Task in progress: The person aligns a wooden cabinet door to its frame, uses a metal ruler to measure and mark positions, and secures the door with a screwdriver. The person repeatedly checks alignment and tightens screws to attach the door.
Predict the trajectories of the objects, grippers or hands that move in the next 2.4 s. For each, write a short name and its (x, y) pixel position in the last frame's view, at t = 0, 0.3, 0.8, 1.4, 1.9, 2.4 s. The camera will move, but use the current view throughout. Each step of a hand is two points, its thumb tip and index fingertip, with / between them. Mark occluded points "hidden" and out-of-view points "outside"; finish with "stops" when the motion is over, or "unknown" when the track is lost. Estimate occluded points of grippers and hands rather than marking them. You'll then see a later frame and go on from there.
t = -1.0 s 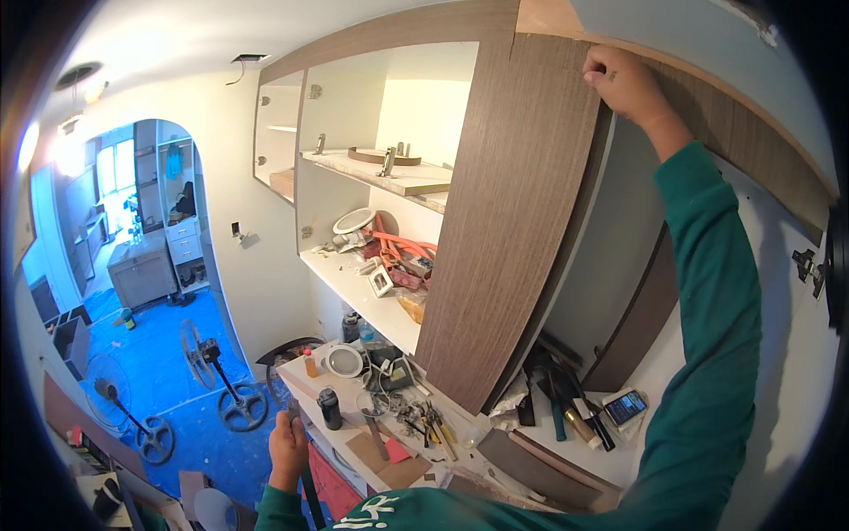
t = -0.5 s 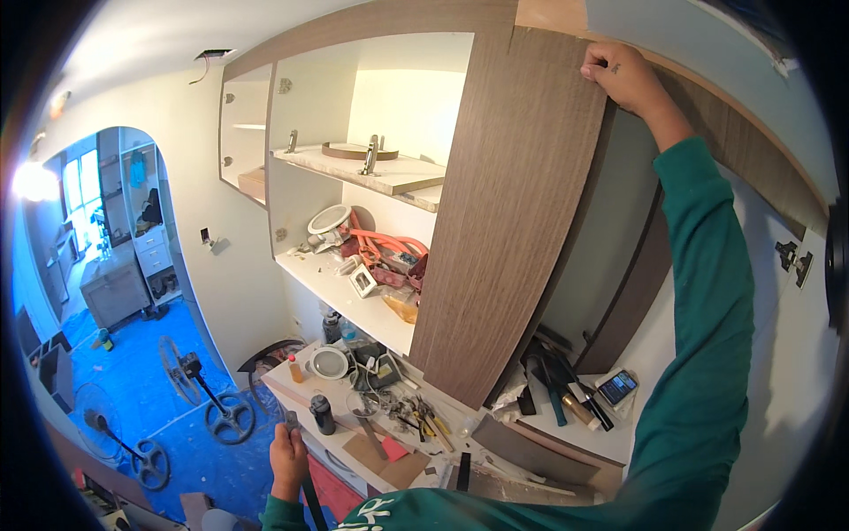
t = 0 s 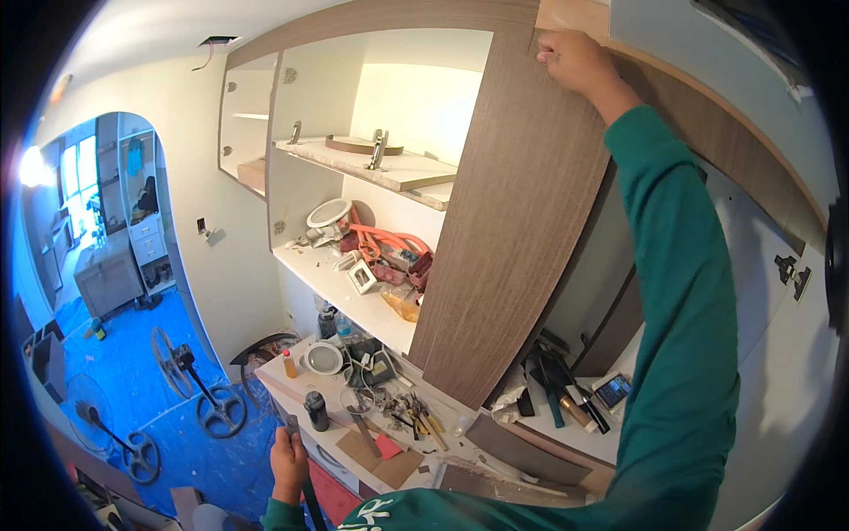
long dark metal ruler: (306, 483) (308, 488) (307, 492) (312, 487) (317, 498) (311, 490)
left hand: (294, 435)/(294, 440) (297, 442)/(296, 447) (298, 443)/(297, 448) (305, 442)/(303, 448) (308, 451)/(307, 454) (304, 450)/(305, 456)
right hand: (542, 53)/(556, 55) (506, 44)/(515, 46) (571, 85)/(566, 66) (621, 83)/(620, 82) (585, 64)/(594, 71) (599, 170)/(635, 185)

